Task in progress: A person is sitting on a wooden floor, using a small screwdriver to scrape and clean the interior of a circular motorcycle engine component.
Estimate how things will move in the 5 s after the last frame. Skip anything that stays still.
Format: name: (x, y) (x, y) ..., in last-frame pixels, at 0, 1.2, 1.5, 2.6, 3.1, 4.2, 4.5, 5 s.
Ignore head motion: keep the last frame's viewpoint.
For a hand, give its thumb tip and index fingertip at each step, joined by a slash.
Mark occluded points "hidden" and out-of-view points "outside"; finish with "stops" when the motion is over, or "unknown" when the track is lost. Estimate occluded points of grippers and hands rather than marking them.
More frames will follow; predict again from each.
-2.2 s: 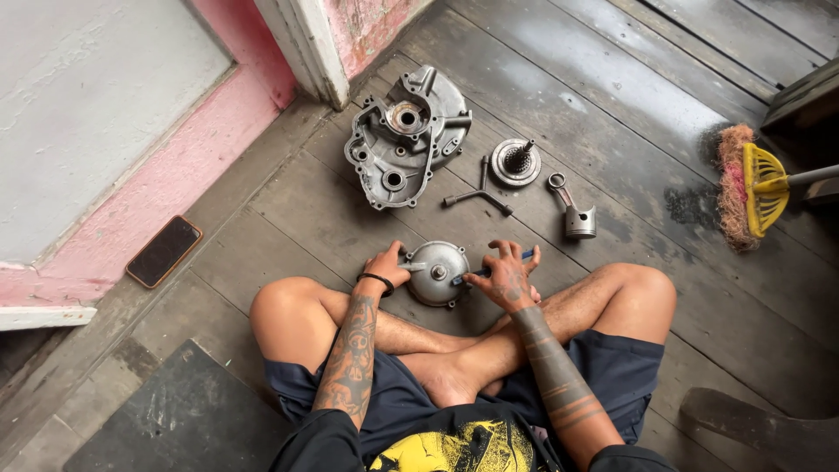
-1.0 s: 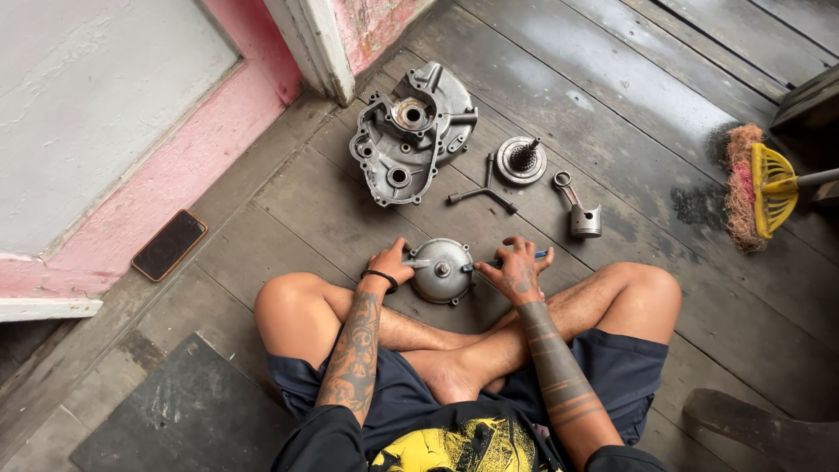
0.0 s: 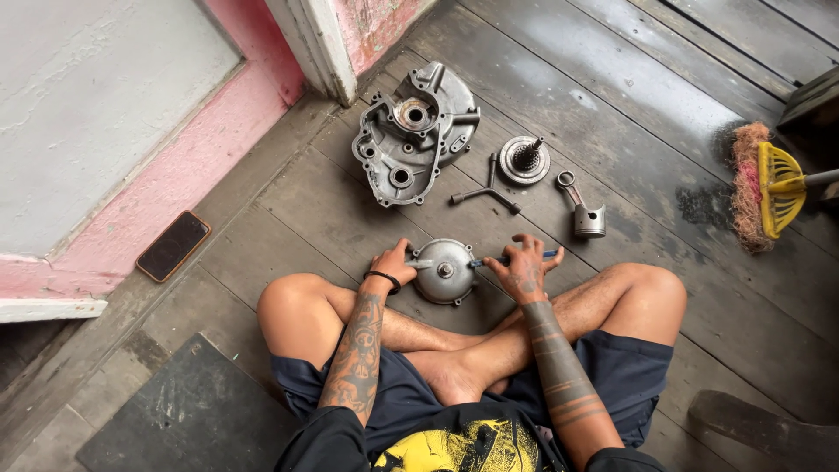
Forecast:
right hand: (484, 257)/(505, 260) (474, 268)/(497, 270) (475, 272)/(496, 272) (482, 263)/(504, 268) (483, 264)/(504, 267) (474, 269)/(495, 272) (480, 263)/(502, 268) (479, 263)/(501, 267)

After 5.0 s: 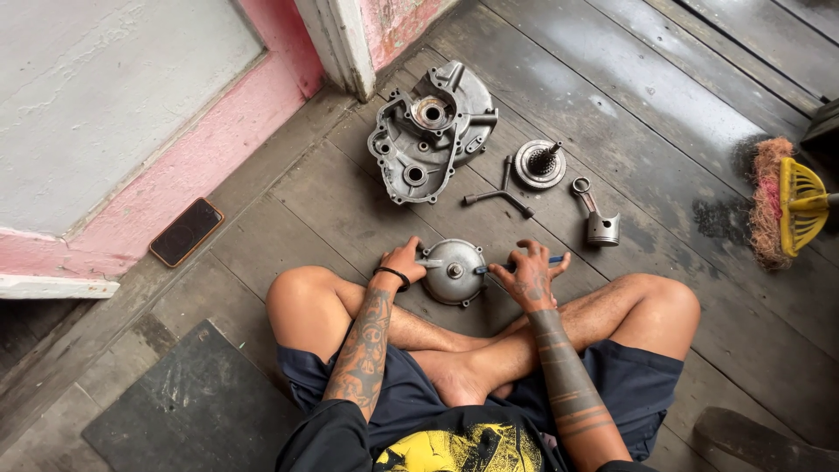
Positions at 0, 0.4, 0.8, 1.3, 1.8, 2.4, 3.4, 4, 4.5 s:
right hand: (489, 263)/(511, 268) (491, 261)/(511, 267) (484, 267)/(506, 270) (484, 269)/(505, 269) (495, 258)/(514, 266) (489, 263)/(510, 268) (478, 280)/(499, 278) (485, 271)/(506, 272) (477, 276)/(499, 275)

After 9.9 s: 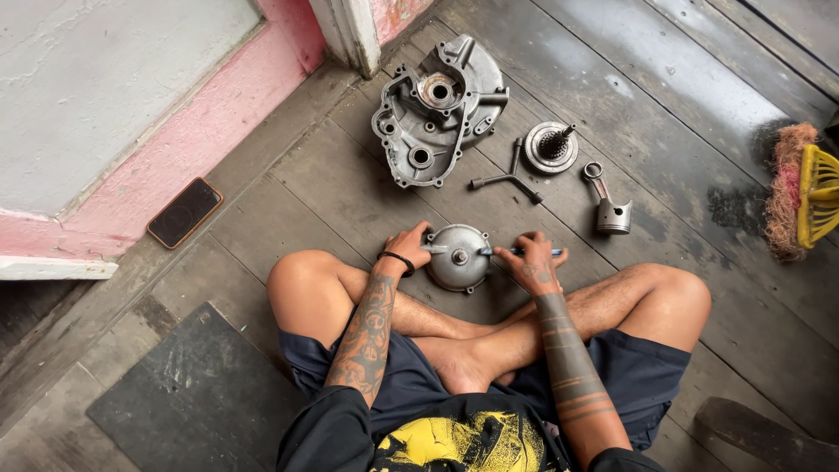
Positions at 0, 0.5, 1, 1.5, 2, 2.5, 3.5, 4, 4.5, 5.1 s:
small blue-handled brush tool: (520, 252) (520, 250) (529, 251) (531, 252) (522, 256) (521, 256) (522, 256) (521, 256) (518, 260) (524, 270)
left hand: (419, 255)/(430, 229) (420, 256)/(430, 231) (421, 256)/(430, 231) (422, 258)/(431, 234) (422, 259)/(432, 234) (422, 259)/(432, 235) (424, 259)/(433, 236) (420, 257)/(437, 237) (429, 257)/(449, 238) (430, 246)/(422, 244)
right hand: (493, 248)/(512, 252) (494, 248)/(513, 252) (508, 244)/(522, 251) (514, 246)/(528, 251) (505, 242)/(514, 254) (507, 244)/(514, 256) (509, 243)/(517, 254) (506, 248)/(516, 257) (502, 254)/(510, 259) (509, 259)/(516, 268)

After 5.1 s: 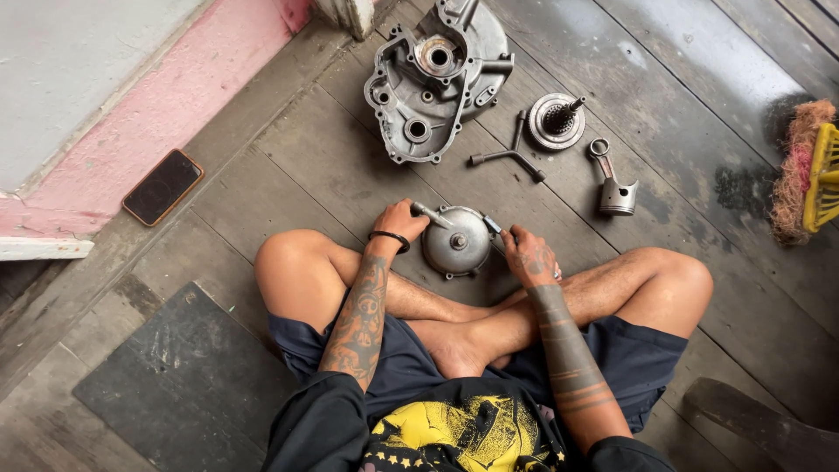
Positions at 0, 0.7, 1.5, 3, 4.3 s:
left hand: (422, 220)/(414, 216) (446, 208)/(428, 189) (464, 227)/(461, 192) (460, 277)/(444, 220) (477, 258)/(446, 216)

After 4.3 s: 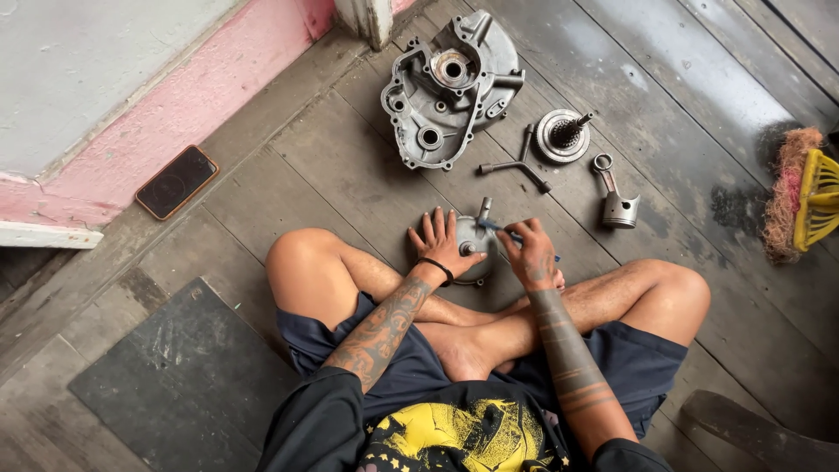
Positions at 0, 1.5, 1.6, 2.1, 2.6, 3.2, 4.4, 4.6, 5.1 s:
small blue-handled brush tool: (518, 240) (524, 232) (530, 228) (523, 231) (523, 229) (528, 227) (530, 217) (530, 217) (522, 219)
right hand: (496, 232)/(508, 233) (512, 220)/(512, 219) (521, 217)/(522, 216) (512, 219)/(513, 218) (503, 226)/(509, 223) (513, 222)/(518, 220) (520, 208)/(520, 204) (518, 209)/(520, 206) (510, 210)/(510, 208)

